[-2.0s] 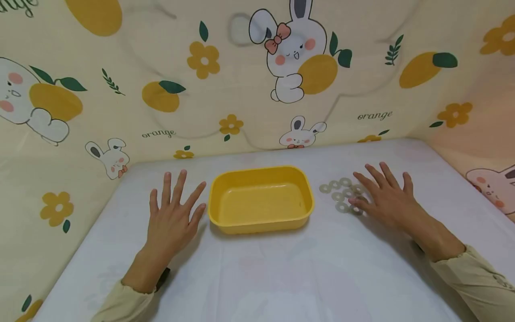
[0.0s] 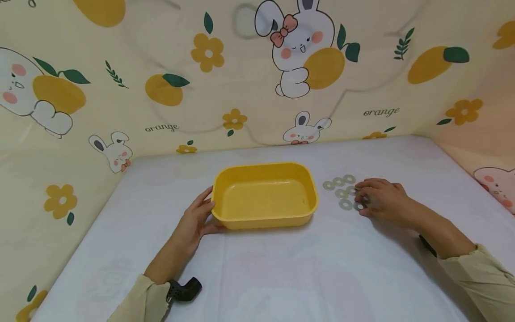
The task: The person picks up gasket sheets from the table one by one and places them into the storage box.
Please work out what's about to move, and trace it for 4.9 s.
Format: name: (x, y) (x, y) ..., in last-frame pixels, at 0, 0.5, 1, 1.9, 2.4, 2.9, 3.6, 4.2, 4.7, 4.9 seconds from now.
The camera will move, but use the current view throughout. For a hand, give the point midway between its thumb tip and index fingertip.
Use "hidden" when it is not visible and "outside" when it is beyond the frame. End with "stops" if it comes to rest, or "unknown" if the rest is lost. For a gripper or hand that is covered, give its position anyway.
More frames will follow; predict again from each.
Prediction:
silver metal washer gasket: (360, 206) (361, 207) (361, 206) (360, 208) (354, 199) (349, 192) (325, 185) (300, 178) (293, 183) (292, 181)
right hand: (361, 209) (364, 210) (361, 208) (363, 211) (359, 202) (352, 195) (327, 188) (303, 183) (296, 186) (295, 184)

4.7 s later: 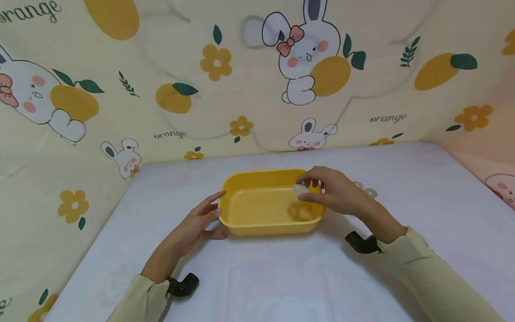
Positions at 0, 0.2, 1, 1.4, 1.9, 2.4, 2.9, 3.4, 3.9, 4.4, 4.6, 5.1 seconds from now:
silver metal washer gasket: (299, 189) (298, 187) (279, 194) stops
silver metal washer gasket: (354, 211) (354, 211) (354, 211) (354, 211) (354, 211) (354, 211) (359, 217) (355, 214) (354, 214) (351, 209) (352, 207) (350, 198)
right hand: (302, 192) (302, 190) (315, 181) (344, 190) (358, 203) (358, 213) (364, 220) (355, 217) (354, 217) (353, 211) (353, 209) (354, 202)

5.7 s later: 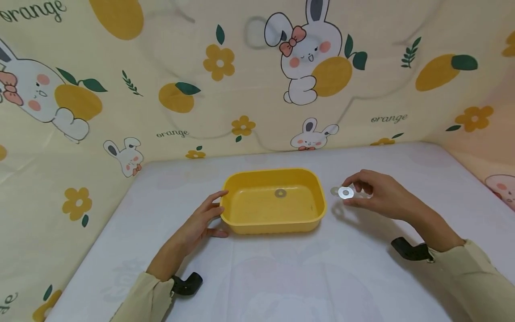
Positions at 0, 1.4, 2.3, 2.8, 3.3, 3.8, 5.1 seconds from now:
silver metal washer gasket: (345, 192) (306, 175) (295, 192) stops
right hand: (348, 197) (308, 178) (304, 181) (314, 180) (355, 186) (374, 204) (373, 210)

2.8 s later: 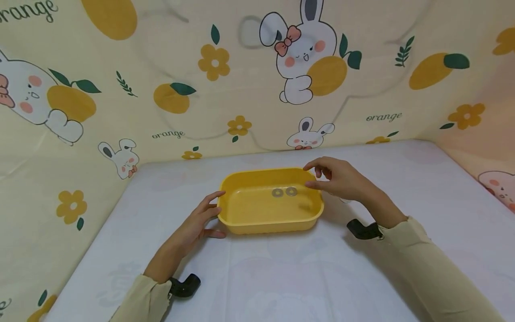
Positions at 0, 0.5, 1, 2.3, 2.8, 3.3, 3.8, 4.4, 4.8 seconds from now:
silver metal washer gasket: hidden (370, 203) (369, 202) (368, 205) (368, 205) (366, 203) (362, 194) (359, 190) (353, 188)
right hand: (310, 179) (351, 184) (370, 202) (370, 208) (370, 208) (369, 205) (364, 196) (361, 193) (355, 190)

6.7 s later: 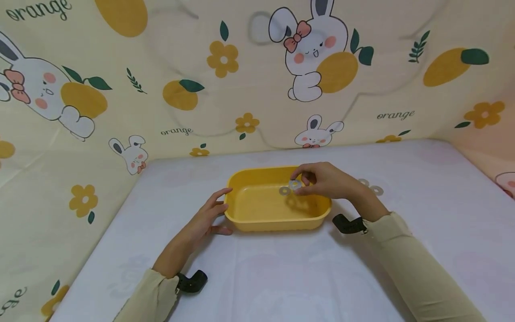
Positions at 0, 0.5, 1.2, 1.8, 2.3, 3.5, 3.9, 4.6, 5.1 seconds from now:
silver metal washer gasket: (295, 185) (293, 187) (290, 200) stops
right hand: (299, 187) (296, 190) (307, 181) (338, 174) (345, 188) (344, 188) stops

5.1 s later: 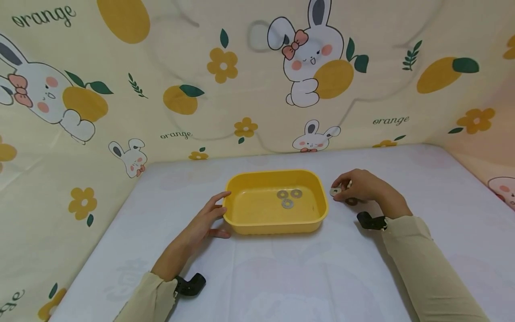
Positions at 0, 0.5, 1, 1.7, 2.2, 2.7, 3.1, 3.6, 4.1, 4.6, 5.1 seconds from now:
silver metal washer gasket: (336, 191) (333, 182) (331, 172) (325, 169) (317, 174) (306, 181) (308, 206) stops
right hand: (338, 194) (335, 183) (332, 175) (327, 173) (319, 178) (309, 185) (309, 188) (316, 182) (345, 179) (352, 189) (351, 187)

